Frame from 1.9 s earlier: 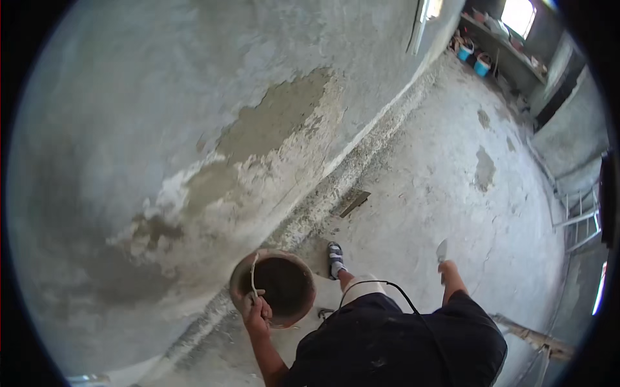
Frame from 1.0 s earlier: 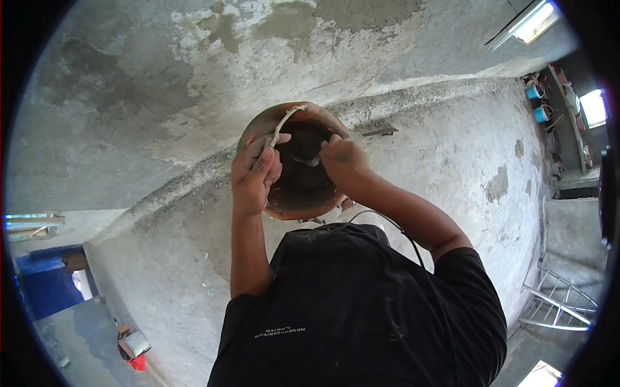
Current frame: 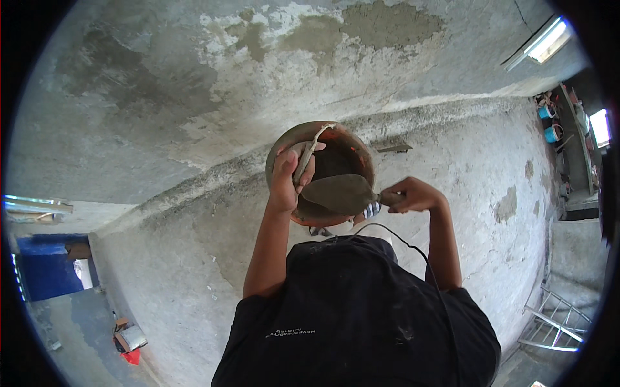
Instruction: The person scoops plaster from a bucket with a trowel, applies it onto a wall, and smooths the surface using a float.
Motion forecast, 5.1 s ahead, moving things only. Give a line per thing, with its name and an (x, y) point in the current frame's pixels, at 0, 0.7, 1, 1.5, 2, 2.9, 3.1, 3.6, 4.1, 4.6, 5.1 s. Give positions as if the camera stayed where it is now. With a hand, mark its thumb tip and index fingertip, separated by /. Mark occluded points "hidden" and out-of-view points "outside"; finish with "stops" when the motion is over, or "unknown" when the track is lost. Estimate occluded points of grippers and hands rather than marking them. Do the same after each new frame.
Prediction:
orange plaster bucket: (321, 172) (312, 169) (313, 174) (306, 186) (291, 185) (280, 173) (281, 172) (279, 178) (277, 183) (281, 180) (285, 179)
pointed trowel: (353, 195) (369, 177) (366, 172) (377, 163) (385, 102) (338, 55) (333, 49) (343, 52) (351, 46) (339, 59) (307, 61)
left hand: (292, 149)/(321, 147) (242, 151)/(306, 135) (246, 158)/(314, 141) (244, 163)/(307, 149) (226, 174)/(278, 158) (233, 201)/(253, 188) (234, 200)/(254, 185) (232, 205)/(252, 190) (231, 211)/(252, 196) (235, 206)/(256, 192) (238, 205)/(261, 190)
right hand: (395, 211)/(383, 196) (399, 213)/(393, 198) (396, 213)/(392, 201) (395, 211)/(391, 190) (403, 153)/(382, 128) (346, 77)/(352, 61) (345, 74)/(346, 59) (358, 74)/(357, 60) (360, 70)/(362, 55) (349, 82)/(351, 67) (326, 86)/(323, 69)

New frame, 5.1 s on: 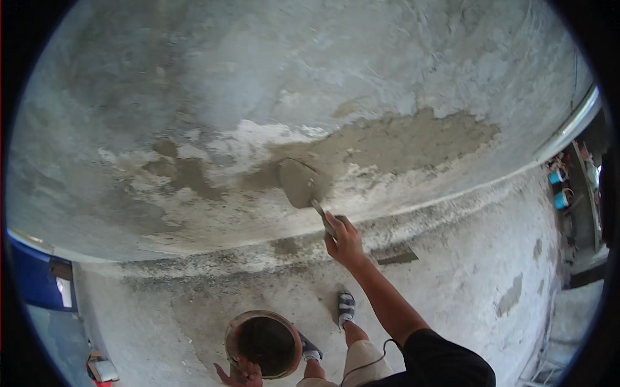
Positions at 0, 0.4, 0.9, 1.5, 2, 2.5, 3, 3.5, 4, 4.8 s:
orange plaster bucket: (264, 344) (265, 347) (264, 353) (251, 375) (254, 366) (274, 357) (248, 383) (239, 376) (246, 345) (164, 284)
pointed trowel: (306, 192) (342, 161) (348, 159) (372, 212) (360, 191) (366, 171) (356, 294) (270, 372) (257, 340) (271, 287)
left hand: (210, 366)/(235, 358) (214, 367)/(240, 363) (211, 372)/(237, 368) (212, 366)/(229, 375) (220, 359)/(235, 366) (227, 363)/(244, 367) (207, 367)/(230, 361) outside/(195, 371) (182, 333)/(205, 321) (107, 270)/(150, 268)
right hand: (330, 232)/(328, 211) (361, 206)/(365, 184) (359, 211)/(368, 188) (383, 247)/(394, 245) (394, 198)/(396, 193) (399, 186)/(396, 176) (394, 302)/(396, 287) (307, 361)/(299, 354) (273, 343)/(275, 335) (291, 326)/(289, 310)

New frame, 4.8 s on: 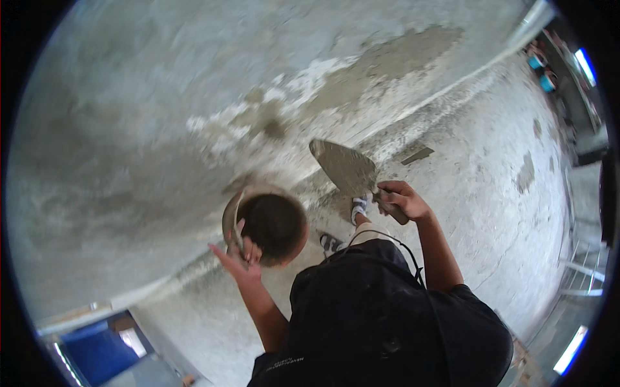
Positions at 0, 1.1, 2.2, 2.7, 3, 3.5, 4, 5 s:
orange plaster bucket: (266, 224) (272, 227) (273, 232) (274, 238) (278, 238) (281, 232) (279, 246) (284, 264)
pointed trowel: (356, 177) (352, 121) (371, 118) (341, 112) (352, 126) (336, 120) (351, 159) (336, 130)
left hand: (207, 245)/(245, 221) (198, 240)/(234, 224) (204, 244)/(238, 231) (205, 254)/(234, 240) (210, 248)/(240, 235) (210, 244)/(241, 231) (212, 251)/(245, 235) (224, 259)/(255, 247)
right hand: (383, 197)/(374, 190) (343, 148)/(354, 140) (373, 135)/(363, 135) (336, 121)/(335, 128) (345, 136)/(344, 145) (333, 139)/(336, 145) (345, 169)/(349, 173) (331, 145)/(332, 151)

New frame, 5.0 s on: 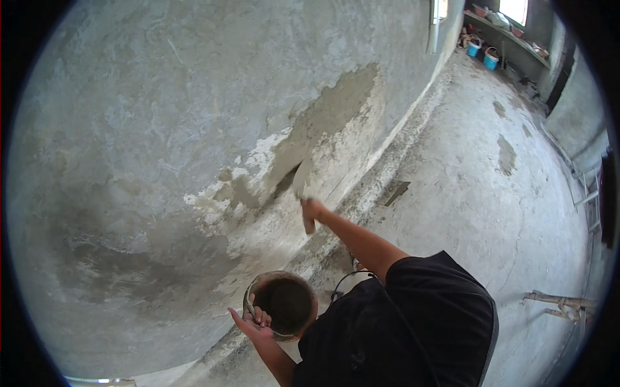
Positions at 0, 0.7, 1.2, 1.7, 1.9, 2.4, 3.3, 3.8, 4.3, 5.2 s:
orange plaster bucket: (281, 306) (327, 271) (428, 197) (415, 171) (393, 194) (429, 292) (433, 287) (435, 284) (438, 268) (420, 283)
pointed trowel: (303, 192) (380, 220) (435, 203) (433, 179) (409, 196) (431, 287) (438, 278) (441, 273) (440, 257) (418, 272)
rectangular plastering float: (396, 193) (396, 193) (396, 193) (396, 193) (396, 193) (396, 193) (409, 175) (389, 94) (368, 124) (362, 138)
left hand: (228, 307)/(254, 296) (313, 251)/(320, 246) (408, 180)/(413, 181) (419, 171)/(420, 180) (399, 206)/(404, 214) (446, 308)/(449, 302) (440, 274)/(445, 274) (437, 289)/(442, 290) (439, 285)/(440, 284) (426, 300)/(429, 297)
right hand: (302, 205)/(306, 210) (411, 239)/(402, 223) (444, 199)/(440, 191) (476, 169)/(476, 169) (461, 174)/(462, 175) (422, 199)/(420, 198) (413, 178)/(415, 178) (394, 94)/(392, 93) (370, 128)/(375, 126) (365, 145)/(366, 136)

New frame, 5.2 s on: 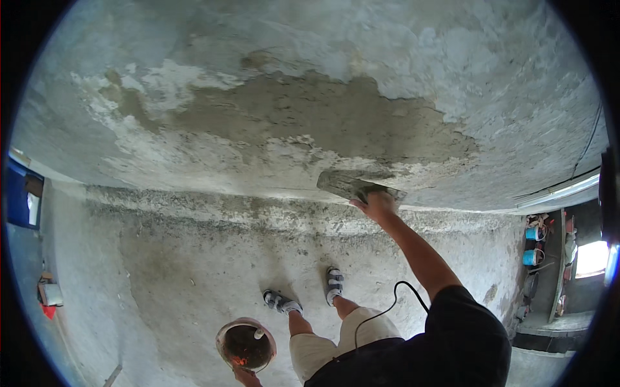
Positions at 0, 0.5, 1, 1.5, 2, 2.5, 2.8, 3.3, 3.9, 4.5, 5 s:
orange plaster bucket: (246, 345) (234, 347) (241, 343) (243, 339) (243, 339) (246, 343) (246, 340) (244, 335) (246, 337) (259, 333) (263, 322)
pointed trowel: (257, 336) (248, 342) (252, 335) (255, 333) (255, 332) (256, 334) (257, 332) (254, 329) (257, 331) (272, 328) (276, 316)
rectangular plastering float: (358, 189) (344, 137) (344, 103) (307, 190) (267, 89) (295, 124) (303, 140) (326, 98) (311, 184) (339, 162) (426, 128)
left hand: (231, 361)/(238, 361) (221, 356)/(227, 357) (224, 354)/(233, 354) (228, 353)/(237, 354) (230, 352)/(236, 352) (231, 356)/(240, 355) (231, 351)/(239, 350) (229, 347)/(236, 345) (231, 351)/(240, 354) (238, 345)/(248, 350) (242, 332)/(250, 337)
right hand: (352, 199)/(368, 191) (340, 153)/(356, 149) (334, 132)/(357, 126) (292, 194)/(307, 195) (254, 124)/(286, 135) (278, 157)/(307, 151) (297, 156)/(323, 163) (314, 134)/(353, 147) (304, 192)/(319, 196) (345, 170)/(355, 174) (437, 151)/(446, 157)

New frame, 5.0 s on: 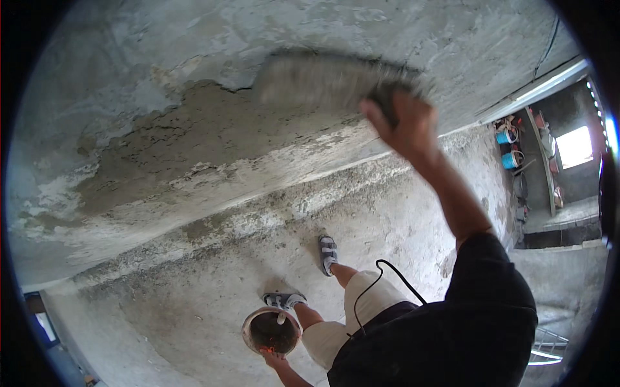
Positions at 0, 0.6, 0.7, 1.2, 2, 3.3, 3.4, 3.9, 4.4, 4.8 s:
orange plaster bucket: (271, 332) (271, 331) (271, 330) (269, 325) (272, 322) (271, 341) (270, 339) (265, 346) (271, 344) (274, 347)
pointed trowel: (280, 321) (282, 323) (282, 322) (282, 318) (285, 315) (278, 330) (278, 330) (274, 336) (280, 334) (280, 337)
rectangular plastering float: (339, 85) (336, 164) (371, 133) (347, 167) (331, 167) (272, 79) (261, 141) (283, 200) (243, 187) (237, 179)
left hand: (258, 350)/(267, 351) (256, 349)/(263, 352) (255, 345)/(263, 349) (250, 340)/(259, 339) (258, 340)/(266, 346) (262, 358)/(269, 357) (261, 358)/(268, 358) (259, 362)/(270, 369) (266, 362)/(275, 364) (267, 366)/(276, 368)
right hand: (356, 113)/(373, 112) (343, 169)/(349, 169) (380, 142)/(384, 140) (347, 174)/(351, 175) (328, 171)/(336, 173) (287, 110)/(306, 115) (273, 154)/(286, 151) (288, 201)/(301, 199) (245, 193)/(259, 190) (248, 191)/(265, 184)

